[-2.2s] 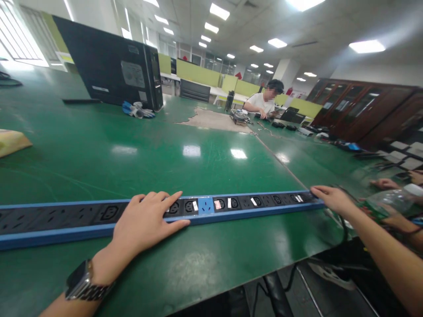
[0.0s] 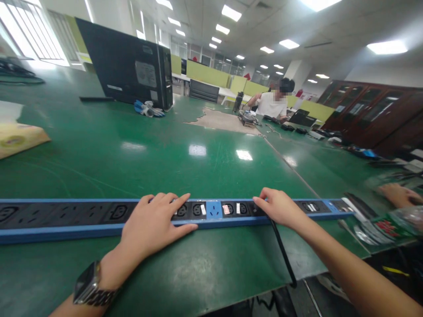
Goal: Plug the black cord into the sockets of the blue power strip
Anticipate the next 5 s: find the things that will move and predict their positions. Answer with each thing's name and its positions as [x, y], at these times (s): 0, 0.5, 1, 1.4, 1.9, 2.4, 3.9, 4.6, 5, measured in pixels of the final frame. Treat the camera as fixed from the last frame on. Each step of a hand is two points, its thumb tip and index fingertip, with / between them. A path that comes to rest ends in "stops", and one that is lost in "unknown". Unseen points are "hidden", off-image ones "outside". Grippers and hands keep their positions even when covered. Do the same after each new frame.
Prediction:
black power cord with plug: [283, 249] [247, 258] [234, 260] [236, 268] [141, 297] [209, 279] [295, 251] [284, 263] [333, 248]
left hand: [195, 223]/[189, 196] [194, 225]/[188, 197] [198, 229]/[194, 209] [228, 203]/[240, 226] [156, 208]/[150, 243] [206, 207]/[198, 240] [188, 201]/[186, 202] [189, 201]/[185, 202] [199, 224]/[200, 197]
right hand: [252, 198]/[259, 205] [223, 202]/[230, 209] [208, 198]/[215, 203] [225, 191]/[229, 194] [224, 191]/[229, 197] [233, 182]/[232, 190] [263, 201]/[260, 202] [255, 204]/[255, 206] [302, 191]/[300, 191]

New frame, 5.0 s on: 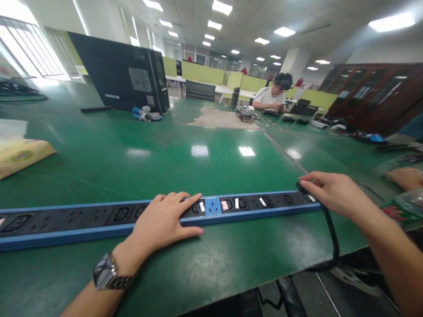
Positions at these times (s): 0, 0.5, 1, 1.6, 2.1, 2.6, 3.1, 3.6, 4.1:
black power cord with plug: [333, 235] [327, 237] [327, 243] [353, 234] [353, 237] [329, 238] [320, 238] [267, 238] [263, 243]
left hand: [199, 219]/[199, 194] [188, 222]/[192, 194] [185, 222]/[189, 194] [177, 223]/[182, 194] [176, 223]/[182, 194] [176, 222]/[181, 194] [179, 222]/[183, 194] [178, 223]/[184, 195] [189, 216]/[190, 208]
right hand: [300, 181]/[299, 182] [297, 192]/[295, 193] [292, 195]/[289, 194] [320, 188]/[316, 189] [315, 191]/[311, 189] [297, 187]/[297, 192] [288, 191]/[290, 193] [239, 189]/[243, 195] [235, 195]/[243, 201]

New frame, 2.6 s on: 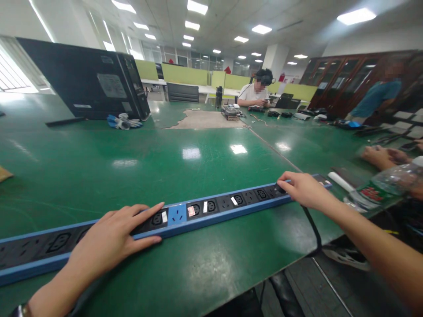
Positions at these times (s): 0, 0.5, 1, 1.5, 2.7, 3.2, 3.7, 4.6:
black power cord with plug: [315, 229] [307, 229] [253, 240] [250, 245] [263, 257] [183, 283] [192, 280] outside
left hand: [156, 237]/[162, 205] [160, 236]/[164, 205] [159, 238]/[164, 205] [166, 230]/[169, 220] [260, 191]/[263, 216] [168, 213]/[172, 241] [179, 215]/[184, 237] [107, 230]/[105, 262]
right hand: [281, 181]/[282, 186] [273, 186]/[276, 188] [222, 192]/[227, 197] [219, 198]/[228, 204] unknown

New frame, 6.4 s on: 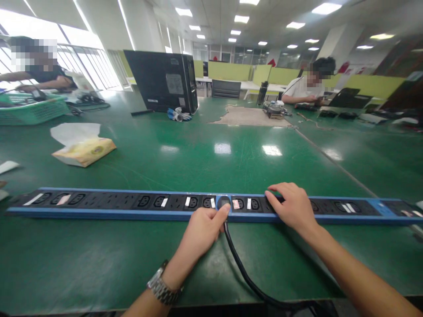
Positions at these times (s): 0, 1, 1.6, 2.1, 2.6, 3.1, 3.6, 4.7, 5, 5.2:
black power cord with plug: [238, 261] [313, 269] [308, 266] [309, 268] [306, 270] [396, 257] [379, 271] outside outside outside
left hand: [229, 204]/[222, 234] [207, 197]/[204, 192] [206, 196]/[204, 192] [207, 197]/[204, 192] [217, 211]/[216, 193] [217, 211]/[215, 192] [247, 215]/[242, 196] stops
right hand: [268, 193]/[269, 193] [276, 208]/[271, 195] [275, 201]/[272, 194] [271, 204]/[271, 196] [271, 205]/[269, 197] [345, 186]/[341, 175] [329, 206]/[325, 200] [381, 203]/[372, 200] [372, 204]/[363, 200] [369, 205]/[362, 199]

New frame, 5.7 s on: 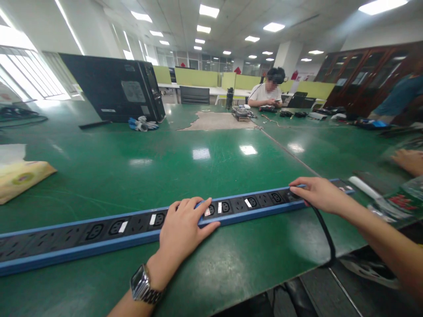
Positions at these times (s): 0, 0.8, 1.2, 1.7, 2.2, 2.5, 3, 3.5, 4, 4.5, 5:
black power cord with plug: [328, 236] [322, 237] [272, 247] [262, 248] [243, 238] [205, 265] [206, 266] [202, 267] [206, 265] stops
left hand: [216, 221]/[212, 200] [216, 222]/[212, 201] [217, 222]/[213, 200] [246, 226]/[248, 223] [233, 188]/[247, 205] [189, 210]/[196, 232] [194, 210]/[199, 235] [192, 210]/[197, 236] [197, 213]/[196, 242] [202, 217]/[197, 210] [200, 217]/[199, 217]
right hand: [291, 188]/[290, 190] [287, 187]/[288, 186] [235, 196]/[240, 198] [237, 181]/[243, 193] unknown

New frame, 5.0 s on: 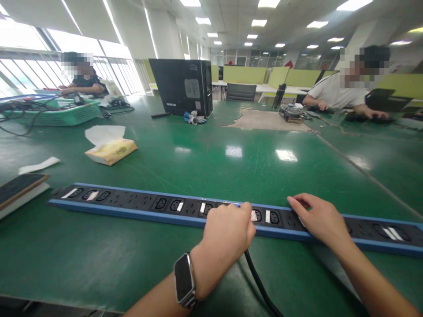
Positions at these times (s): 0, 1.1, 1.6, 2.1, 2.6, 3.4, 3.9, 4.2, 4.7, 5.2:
black power cord with plug: [255, 276] [162, 277] [185, 282] [186, 281] [186, 280] [246, 281] [251, 285] [258, 280] [335, 281] [331, 290]
left hand: [247, 218]/[245, 218] [182, 203]/[184, 199] [194, 205]/[189, 204] [196, 207]/[193, 205] [196, 208]/[190, 204] [244, 210]/[239, 209] [250, 213]/[243, 209] [228, 194]/[227, 195] [229, 200]/[226, 199] [229, 200]/[225, 200]
right hand: [290, 199]/[292, 204] [290, 199]/[293, 205] [291, 199]/[293, 205] [290, 200]/[293, 206] [289, 201]/[292, 205] [288, 201]/[288, 206] [289, 200]/[290, 203] [239, 215]/[248, 200] [288, 202]/[283, 190] [292, 215]/[290, 211]

